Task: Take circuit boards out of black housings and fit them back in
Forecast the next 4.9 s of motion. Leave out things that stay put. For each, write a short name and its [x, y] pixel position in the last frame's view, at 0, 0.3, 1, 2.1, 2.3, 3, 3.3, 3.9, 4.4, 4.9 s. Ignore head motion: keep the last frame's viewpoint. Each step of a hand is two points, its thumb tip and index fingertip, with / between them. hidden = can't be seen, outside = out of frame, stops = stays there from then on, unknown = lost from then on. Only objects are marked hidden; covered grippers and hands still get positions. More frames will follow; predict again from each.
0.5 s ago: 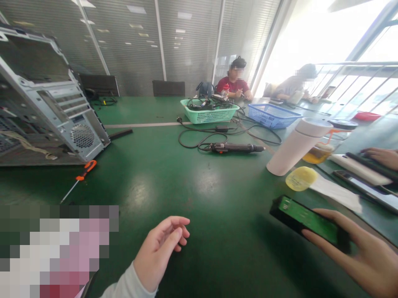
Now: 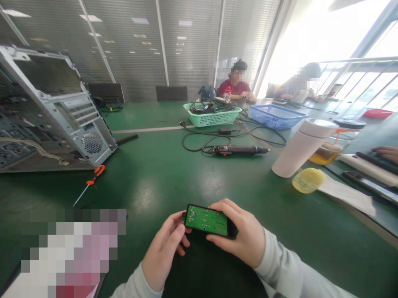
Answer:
green circuit board with display: [206, 220] [208, 222] hidden hidden [206, 214] [210, 230] [210, 232] [212, 237] stops
black plastic housing: [210, 223] [213, 223] [218, 232] [220, 218] [217, 222] [218, 227] [218, 229] [218, 234] stops
left hand: [182, 221]/[186, 214] [185, 225]/[185, 213] [188, 235]/[192, 220] [179, 223]/[188, 216] [179, 222]/[184, 211] [195, 237]/[193, 227] [195, 241]/[193, 230] [198, 247]/[193, 238] [195, 247]/[192, 237] [195, 246]/[191, 236]
right hand: [208, 235]/[208, 212] [220, 234]/[216, 211] [218, 228]/[220, 226] [223, 210]/[219, 218] [217, 225]/[215, 218] [224, 245]/[206, 216] [224, 247]/[207, 220] [210, 256]/[208, 227] [209, 259]/[209, 230] [211, 255]/[209, 231]

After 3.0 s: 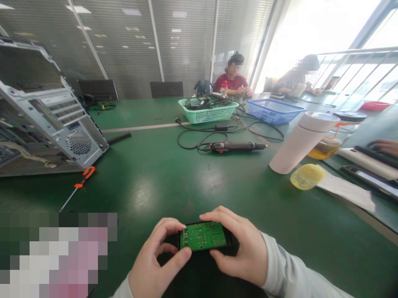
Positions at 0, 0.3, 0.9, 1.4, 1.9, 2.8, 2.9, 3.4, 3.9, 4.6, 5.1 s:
green circuit board with display: [204, 236] [204, 238] [206, 243] [205, 244] [204, 245] [204, 246] [204, 247] [204, 247] [199, 238] [185, 227] [181, 222]
black plastic housing: [208, 239] [208, 241] [209, 246] [209, 247] [210, 249] [210, 251] [210, 251] [211, 252] [209, 255] [210, 248] [210, 250]
left hand: [188, 244]/[185, 233] [188, 248]/[185, 236] [191, 255]/[186, 244] [187, 255]/[184, 244] [187, 254]/[183, 243] [194, 264]/[193, 240] [193, 264]/[193, 242] [193, 266]/[196, 241] [187, 250]/[191, 234] [170, 221]/[179, 221] [166, 220]/[172, 221]
right hand: [218, 251]/[199, 221] [219, 254]/[201, 225] [202, 265]/[202, 232] [202, 268]/[203, 235] [204, 265]/[203, 237] [205, 262]/[203, 237] [206, 262]/[204, 237] [206, 263]/[204, 238] [205, 259]/[201, 207] [205, 252]/[200, 212] [208, 253]/[203, 216]

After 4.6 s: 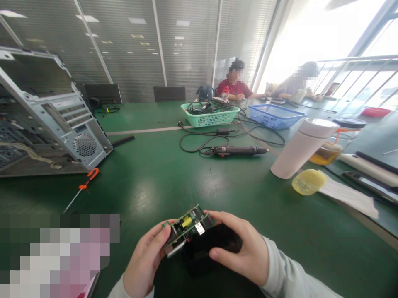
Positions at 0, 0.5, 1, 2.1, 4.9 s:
green circuit board with display: [188, 229] [184, 225] [187, 225] [166, 208] [181, 219]
black plastic housing: [213, 251] [212, 253] [212, 255] [211, 251] [382, 250]
left hand: [174, 223]/[182, 224] [170, 222]/[175, 223] [176, 228]/[181, 225] [161, 217]/[173, 215] [170, 228]/[179, 217]
right hand: [208, 254]/[203, 215] [211, 255]/[206, 218] [212, 259]/[205, 210] [207, 270]/[200, 222] unknown

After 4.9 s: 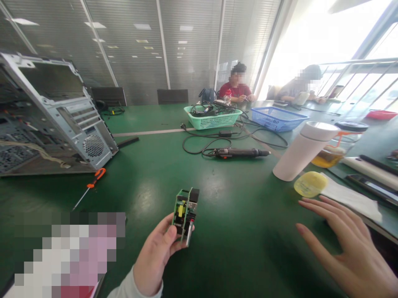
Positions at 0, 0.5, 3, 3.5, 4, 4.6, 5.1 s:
green circuit board with display: [185, 217] [206, 249] hidden hidden [345, 222] [204, 236] [204, 232]
black plastic housing: [377, 241] [377, 241] [377, 241] [353, 231] [342, 227] [207, 237] [205, 230]
left hand: [175, 224]/[183, 215] [193, 256]/[198, 238] [193, 248]/[201, 237] [192, 247]/[201, 237] [192, 247]/[202, 237] [191, 246]/[190, 223] [184, 240]/[185, 214]

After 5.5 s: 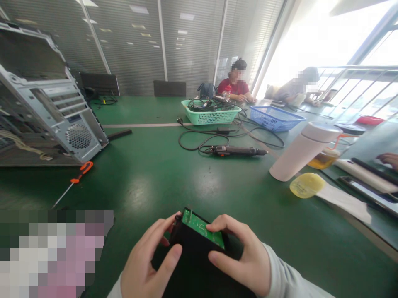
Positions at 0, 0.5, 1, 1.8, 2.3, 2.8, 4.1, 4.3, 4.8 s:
green circuit board with display: [202, 228] [206, 227] [206, 225] [204, 239] [205, 242] [203, 245] [164, 224] [161, 222] [160, 222]
black plastic housing: [199, 243] [211, 231] [210, 229] [207, 240] [209, 244] [208, 250] [206, 256] [207, 250] [216, 239]
left hand: [176, 241]/[178, 216] [178, 240]/[185, 221] [176, 243]/[183, 219] [183, 252]/[190, 232] [185, 247]/[189, 236] [183, 249]/[185, 236] [154, 216]/[169, 221] [157, 214]/[174, 221] [155, 214]/[172, 222]
right hand: [209, 253]/[209, 231] [216, 213]/[210, 245] [215, 215]/[210, 247] [202, 258]/[204, 224] [204, 271]/[203, 228] [207, 263]/[203, 234] [204, 293]/[199, 223] [208, 270]/[201, 236] [227, 219]/[213, 222]

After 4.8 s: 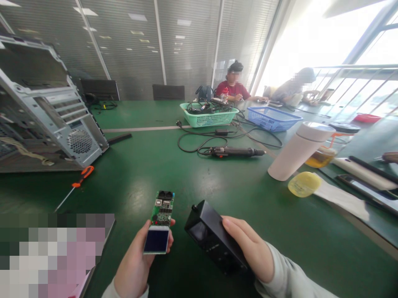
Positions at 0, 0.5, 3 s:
green circuit board with display: [160, 223] [159, 223] [169, 233]
black plastic housing: [215, 238] hidden [343, 239]
left hand: [155, 216]/[172, 223] [155, 217]/[172, 223] [163, 221]/[181, 240]

